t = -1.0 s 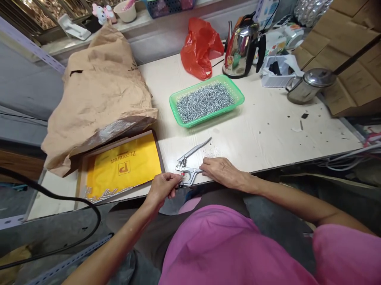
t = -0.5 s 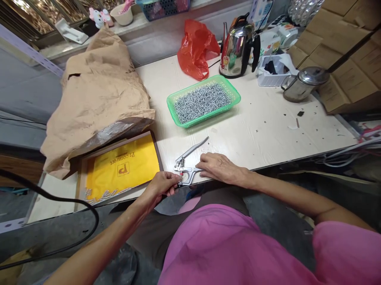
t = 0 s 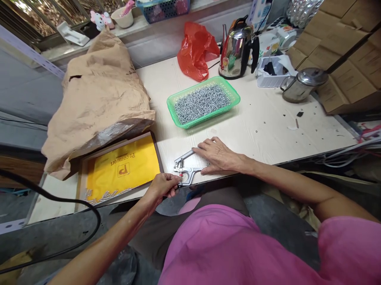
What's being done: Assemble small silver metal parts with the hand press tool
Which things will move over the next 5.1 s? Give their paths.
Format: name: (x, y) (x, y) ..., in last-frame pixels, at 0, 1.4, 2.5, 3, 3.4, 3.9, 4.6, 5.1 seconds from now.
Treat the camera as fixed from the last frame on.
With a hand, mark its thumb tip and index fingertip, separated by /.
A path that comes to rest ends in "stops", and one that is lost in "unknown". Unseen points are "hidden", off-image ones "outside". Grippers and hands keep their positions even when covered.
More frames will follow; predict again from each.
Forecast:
silver hand press pliers: (188, 169) (202, 160) (184, 165) (187, 161) (177, 180) (177, 180) (185, 168) (188, 165)
small silver metal pin: hidden hidden hidden hidden hidden hidden (173, 178) (182, 177)
left hand: (185, 178)/(178, 186) (202, 169)/(202, 156) (212, 179)/(213, 167) (220, 192)/(216, 174) (141, 192)/(148, 188) (105, 201)/(108, 202) (171, 177)/(169, 179) (184, 176)/(181, 181)
right hand: (202, 173)/(196, 153) (207, 169)/(205, 155) (203, 148)/(204, 147) (178, 181)/(181, 181) (166, 147)/(164, 146) (190, 135)/(183, 131) (203, 174)/(204, 173) (205, 164)/(207, 166)

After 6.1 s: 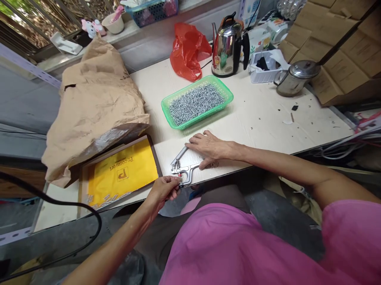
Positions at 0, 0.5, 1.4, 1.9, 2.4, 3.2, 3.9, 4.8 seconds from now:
silver hand press pliers: (185, 165) (185, 166) (197, 168) (181, 171) (193, 168) (185, 163) (177, 180) (185, 166)
left hand: (185, 177)/(178, 187) (184, 177)/(178, 187) (204, 174)/(195, 158) (207, 169)/(201, 166) (200, 176)/(202, 167) (211, 189)/(209, 176) (103, 204)/(109, 207) (169, 178)/(170, 178)
right hand: (200, 168)/(188, 148) (200, 166)/(196, 153) (205, 168)/(197, 160) unknown

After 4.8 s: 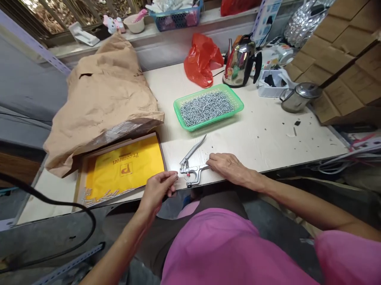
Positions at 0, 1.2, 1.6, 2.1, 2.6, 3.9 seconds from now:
silver hand press pliers: (193, 165) (198, 164) (197, 164) (198, 163) (205, 159) (201, 162)
small silver metal pin: (180, 176) (193, 177) (193, 176) (193, 177) hidden hidden
left hand: (180, 175)/(177, 176) (199, 176)/(191, 182) (199, 176)/(191, 182) (198, 176)/(189, 185) (206, 167)/(205, 152) (211, 169)/(213, 158)
right hand: (211, 166)/(212, 169) (213, 166)/(211, 161) (211, 168)/(202, 146) (211, 166)/(209, 153) (211, 167)/(208, 153) (215, 165)/(213, 154)

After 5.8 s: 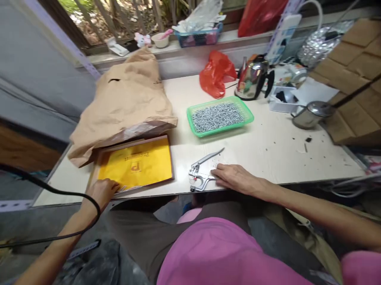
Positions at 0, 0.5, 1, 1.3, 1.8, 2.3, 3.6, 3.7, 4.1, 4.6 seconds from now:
left hand: (119, 185)/(116, 189) (189, 179)/(184, 183) (201, 179)/(194, 187) (201, 180)/(193, 188) (201, 180)/(194, 187) (202, 180)/(196, 185) (197, 180)/(193, 182) (197, 181)/(193, 184) (192, 183)/(190, 187) (193, 184)/(191, 186)
right hand: (217, 181)/(217, 179) (216, 170)/(216, 173) (216, 169)/(214, 171) (216, 169)/(213, 171) (217, 171)/(214, 172) (218, 170)/(215, 173) (220, 172)/(217, 175) stops

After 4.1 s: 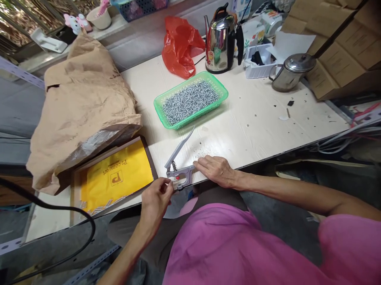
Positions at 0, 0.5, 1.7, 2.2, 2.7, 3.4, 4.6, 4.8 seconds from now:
silver hand press pliers: (182, 169) (183, 168) (185, 166) (183, 166) (192, 157) (195, 160) (182, 169) (185, 173)
left hand: (174, 184)/(173, 187) (176, 183)/(176, 186) (184, 178)/(178, 186) (181, 178)/(178, 189) (194, 166)/(192, 149) (200, 165)/(197, 163) (211, 185)/(214, 176) (209, 181)/(213, 175)
right hand: (201, 166)/(197, 166) (202, 164)/(200, 167) (197, 169)/(185, 146) (196, 168)/(194, 153) (203, 166)/(199, 150) (205, 163)/(206, 165) (169, 184)/(172, 185) (159, 149)/(160, 150)

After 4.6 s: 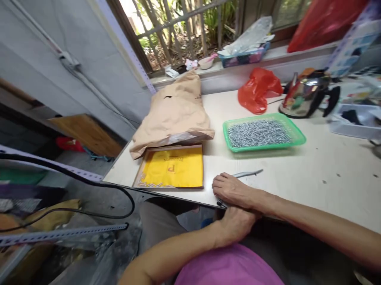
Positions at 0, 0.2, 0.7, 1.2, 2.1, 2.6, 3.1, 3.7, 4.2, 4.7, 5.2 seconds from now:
silver hand press pliers: (232, 186) (232, 190) (231, 194) (234, 191) (236, 182) (237, 183) (235, 184) (236, 183) (248, 179) (250, 184) (234, 183)
left hand: (257, 217)/(262, 211) (258, 212)/(264, 209) (158, 184)/(158, 186) (159, 183)/(157, 185) (234, 189)/(225, 195) (237, 194)/(226, 198) (238, 195)/(225, 200) (235, 189)/(231, 187) (245, 188)/(248, 169) (249, 188)/(247, 184) (260, 210)/(263, 199)
right hand: (216, 192)/(218, 195) (232, 159)/(229, 160) (252, 171)/(247, 168) (247, 200)/(244, 200) (251, 186)/(249, 189) (250, 188)/(249, 188) (247, 191)/(240, 166) (248, 189)/(248, 176) (256, 191)/(256, 175) (254, 186)/(256, 187) (256, 176)/(257, 176)

